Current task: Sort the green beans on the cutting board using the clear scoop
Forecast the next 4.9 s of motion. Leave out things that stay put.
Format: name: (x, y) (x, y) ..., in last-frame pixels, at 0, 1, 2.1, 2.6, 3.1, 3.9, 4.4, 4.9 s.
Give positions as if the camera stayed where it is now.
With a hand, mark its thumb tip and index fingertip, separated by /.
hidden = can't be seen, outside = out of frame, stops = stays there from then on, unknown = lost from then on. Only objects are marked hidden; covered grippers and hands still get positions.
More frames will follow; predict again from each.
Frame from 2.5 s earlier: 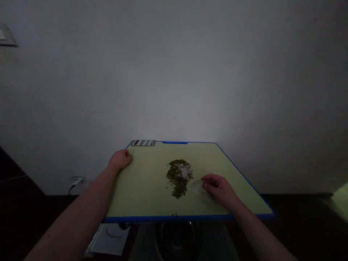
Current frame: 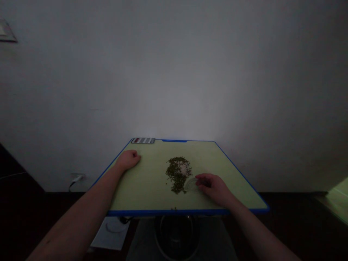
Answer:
clear plastic semicircular scoop: (192, 185) (200, 192) (192, 200) (179, 201) (182, 203) (186, 199) (189, 201) (187, 195)
right hand: (202, 187)/(196, 178) (206, 192)/(199, 183) (202, 201)/(194, 191) (187, 199)/(180, 191) (191, 202)/(184, 193) (194, 196)/(187, 188) (198, 200)/(191, 192) (196, 196)/(189, 187)

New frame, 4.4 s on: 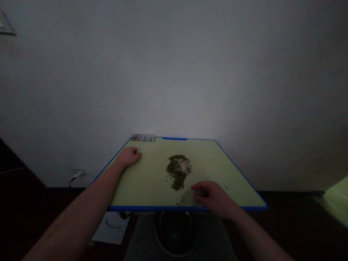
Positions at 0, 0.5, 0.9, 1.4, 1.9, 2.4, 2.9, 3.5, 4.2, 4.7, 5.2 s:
clear plastic semicircular scoop: (190, 198) (188, 192) (186, 198) (195, 184) (190, 186) (192, 198) (191, 198) (188, 198) (189, 184) stops
right hand: (199, 197)/(192, 189) (196, 193)/(190, 184) (194, 197)/(188, 188) (202, 184)/(198, 177) (197, 186)/(192, 179) (201, 197)/(194, 189) (199, 196)/(194, 188) (197, 197)/(190, 189) (197, 185)/(192, 178) (194, 185)/(190, 178) (198, 183)/(194, 177)

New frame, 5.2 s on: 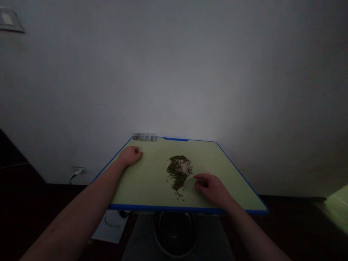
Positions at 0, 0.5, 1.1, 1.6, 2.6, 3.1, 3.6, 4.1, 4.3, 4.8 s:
clear plastic semicircular scoop: (191, 184) (188, 196) (191, 196) (183, 196) (183, 181) (162, 159) (155, 169) (151, 183) (151, 188) (163, 196)
left hand: (141, 153)/(137, 156) (141, 153)/(138, 156) (141, 153)/(137, 156) (141, 153)/(137, 156) (150, 148)/(148, 157) (146, 147)/(144, 155) stops
right hand: (199, 184)/(195, 177) (198, 195)/(192, 187) (199, 196)/(194, 187) (192, 196)/(185, 187) (191, 184)/(186, 177) (170, 162)/(165, 154) (164, 167)/(155, 163) (160, 177)/(148, 176) (162, 182)/(149, 181) (172, 189)/(159, 188)

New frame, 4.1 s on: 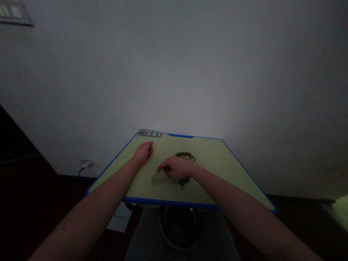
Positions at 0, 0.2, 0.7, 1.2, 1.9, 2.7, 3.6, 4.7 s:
clear plastic semicircular scoop: (160, 178) (161, 183) (173, 191) (200, 182) (179, 187) (184, 194) (171, 190) (186, 195)
right hand: (169, 172)/(157, 171) (171, 177)/(158, 176) (182, 185)/(168, 183) (210, 182)/(197, 175) (189, 182)/(177, 178) (195, 190)/(181, 185) (187, 183)/(174, 180) (196, 191)/(184, 185)

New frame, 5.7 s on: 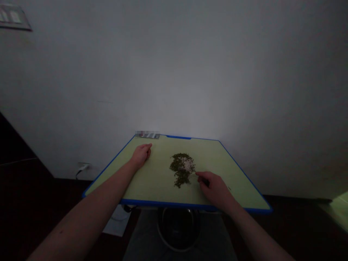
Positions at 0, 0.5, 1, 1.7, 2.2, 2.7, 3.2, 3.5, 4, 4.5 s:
clear plastic semicircular scoop: (195, 181) (194, 183) (200, 178) (199, 185) (201, 190) (198, 185) (203, 187) (199, 190) (198, 183) (206, 182)
right hand: (202, 182)/(195, 174) (202, 184)/(195, 176) (209, 177)/(203, 171) (209, 183)/(201, 176) (211, 190)/(203, 181) (207, 187)/(200, 178) (213, 188)/(206, 179) (210, 191)/(202, 181) (208, 185)/(201, 177) (215, 183)/(210, 175)

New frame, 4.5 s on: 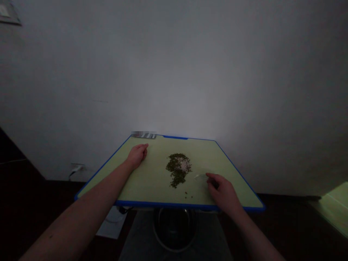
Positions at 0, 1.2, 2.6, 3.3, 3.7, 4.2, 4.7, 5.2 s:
clear plastic semicircular scoop: (202, 182) (195, 182) (193, 193) (186, 197) (182, 197) (183, 185) (181, 180) (176, 179)
right hand: (211, 183)/(206, 174) (205, 183)/(199, 174) (204, 194)/(197, 184) (198, 198)/(189, 188) (193, 197)/(185, 189) (193, 185)/(187, 177) (189, 181)/(184, 174) (183, 178)/(178, 173)

